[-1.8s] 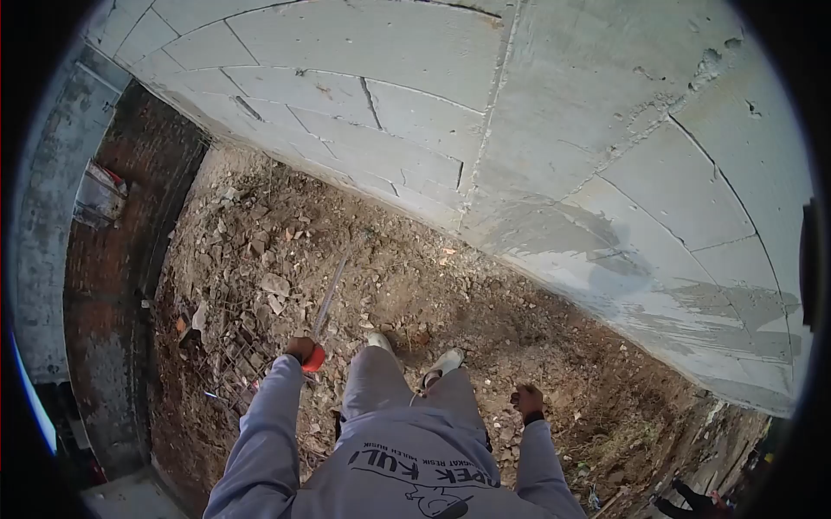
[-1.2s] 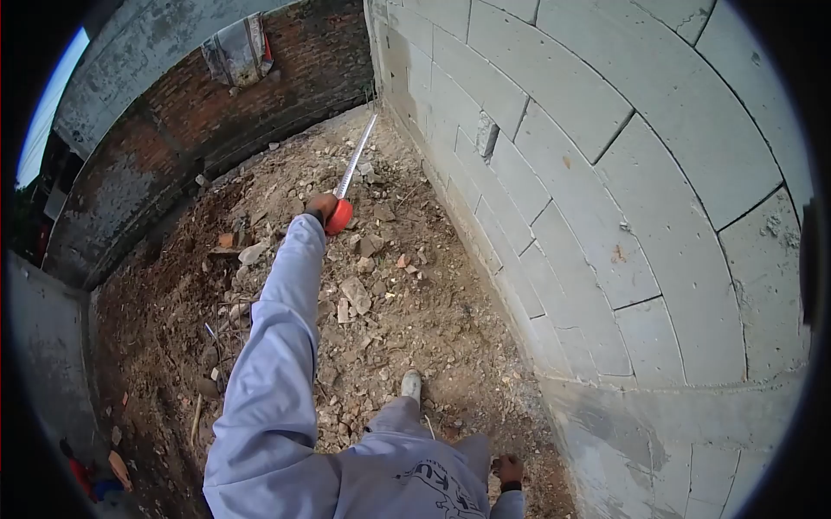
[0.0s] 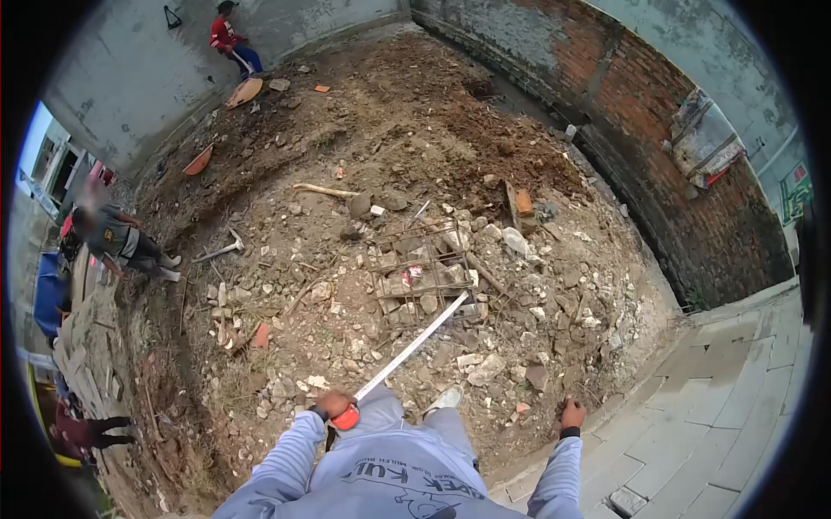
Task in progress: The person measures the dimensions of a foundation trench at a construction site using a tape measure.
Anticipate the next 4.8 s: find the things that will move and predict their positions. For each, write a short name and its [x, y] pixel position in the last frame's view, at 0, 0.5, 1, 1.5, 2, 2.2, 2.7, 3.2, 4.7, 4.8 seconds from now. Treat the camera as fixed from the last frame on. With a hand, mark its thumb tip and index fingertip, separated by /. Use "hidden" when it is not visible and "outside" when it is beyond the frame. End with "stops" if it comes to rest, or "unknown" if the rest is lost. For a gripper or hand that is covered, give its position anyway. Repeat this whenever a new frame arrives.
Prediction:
red tape measure with white blade: [345, 416] [293, 410] [245, 327] [216, 216] [239, 159] [247, 134] [231, 140] [240, 129] [346, 32] [347, 30]
left hand: [351, 400]/[351, 403] [292, 389]/[298, 395] [258, 311]/[263, 319] [227, 215]/[231, 223] [246, 151]/[247, 158] [250, 133]/[250, 139] [242, 137]/[240, 141] [251, 125]/[251, 130] [354, 30]/[353, 33] [354, 28]/[354, 31]
right hand: [565, 398]/[562, 401] [398, 340]/[401, 346] [327, 245]/[324, 246] [324, 156]/[322, 161] [346, 139]/[345, 145] [390, 133]/[400, 147] [421, 111]/[442, 114] [305, 199]/[309, 207] [392, 64]/[390, 68] [396, 53]/[396, 56]

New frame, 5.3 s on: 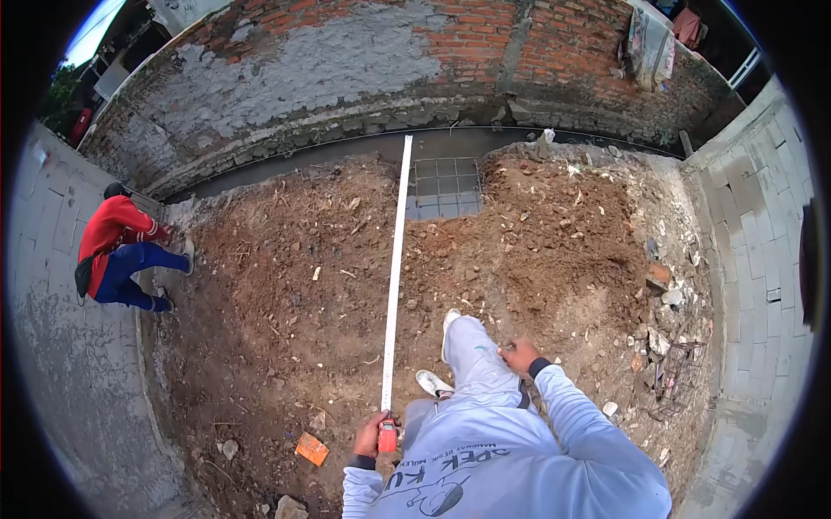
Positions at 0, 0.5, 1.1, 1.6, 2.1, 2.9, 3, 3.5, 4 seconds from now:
red tape measure with white blade: [387, 437] [384, 326] [443, 254] [522, 393] [517, 484] [547, 518] [538, 516] [535, 518] [532, 518]
left hand: [383, 412]/[393, 416] [391, 306]/[396, 317] [463, 267]/[449, 269] [526, 410]/[515, 407] [521, 497]/[513, 495] outside outside outside outside
right hand: [499, 351]/[507, 349] [524, 307]/[524, 313] [462, 421]/[453, 424] [509, 451]/[502, 441] [516, 502]/[514, 496] outside outside outside outside

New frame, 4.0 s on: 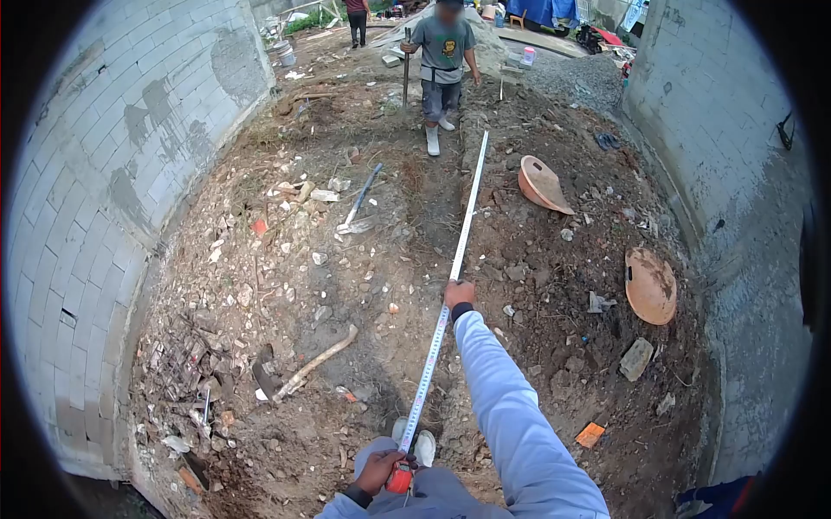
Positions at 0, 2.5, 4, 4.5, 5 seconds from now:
red tape measure with white blade: [400, 479] outside hidden hidden hidden
left hand: [400, 454]/[411, 458] outside unknown
right hand: [451, 280]/[451, 287] [417, 494]/[418, 484] outside outside [428, 482]/[426, 477]

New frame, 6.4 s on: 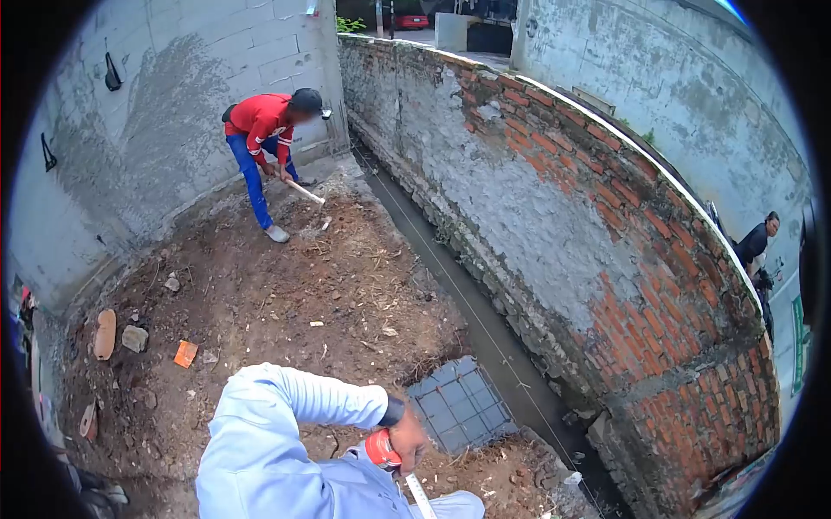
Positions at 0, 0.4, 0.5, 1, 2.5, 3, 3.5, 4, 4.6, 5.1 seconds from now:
red tape measure with white blade: hidden outside outside [376, 433] hidden [552, 433] [564, 438] [557, 434] stops

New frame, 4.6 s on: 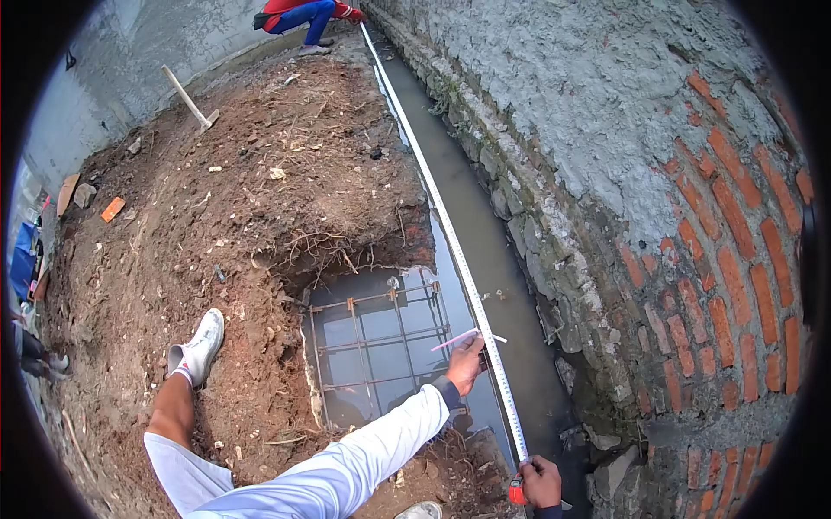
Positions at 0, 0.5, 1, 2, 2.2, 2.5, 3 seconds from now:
thin bent pink marker strip: [470, 333] [472, 332] [471, 327] [461, 307] [455, 293] [451, 284] [460, 285]
left hand: [484, 336]/[489, 337] [479, 331]/[483, 332] [477, 327]/[482, 330] [471, 310]/[478, 309] [468, 295]/[475, 294] [465, 285]/[473, 284] [461, 284]/[473, 285]

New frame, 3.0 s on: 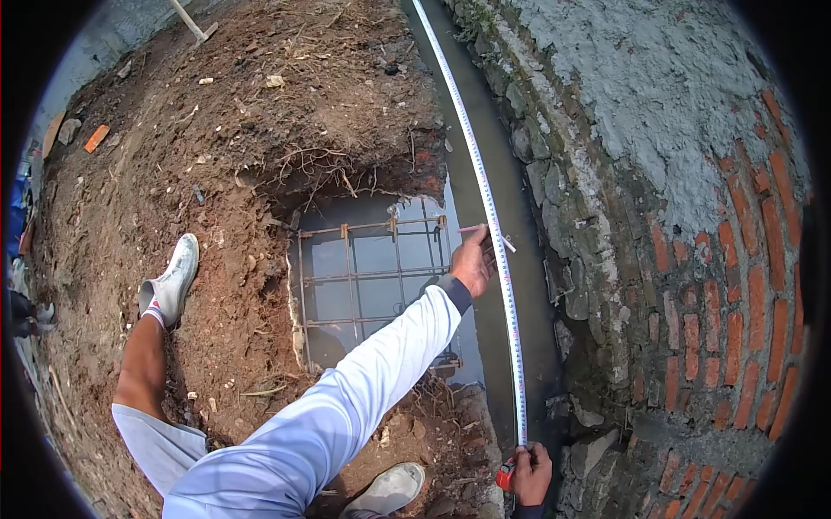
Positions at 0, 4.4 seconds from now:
red tape measure with white blade: [506, 476] outside
thin bent pink marker strip: [484, 228] [481, 274]
left hand: [483, 227]/[495, 229] [133, 239]/[145, 238]
right hand: [525, 452]/[524, 455] outside

